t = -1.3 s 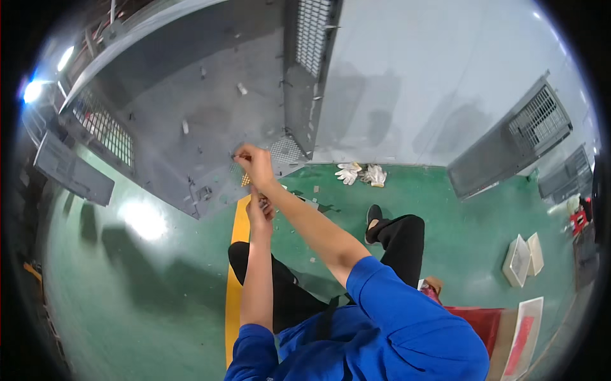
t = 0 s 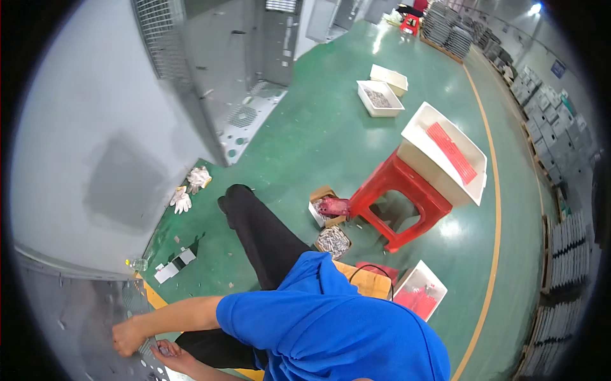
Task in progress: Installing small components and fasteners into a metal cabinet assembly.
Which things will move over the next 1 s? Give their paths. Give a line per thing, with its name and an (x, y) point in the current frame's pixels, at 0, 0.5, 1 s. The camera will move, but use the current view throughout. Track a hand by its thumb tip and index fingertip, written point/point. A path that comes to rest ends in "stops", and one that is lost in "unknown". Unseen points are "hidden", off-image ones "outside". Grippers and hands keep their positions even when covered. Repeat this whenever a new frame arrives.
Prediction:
left hand: (148, 349)/(158, 346) (152, 353)/(158, 349) (180, 321)/(178, 323)
right hand: (128, 354)/(126, 349) (136, 364)/(133, 360) (246, 253)/(242, 248)

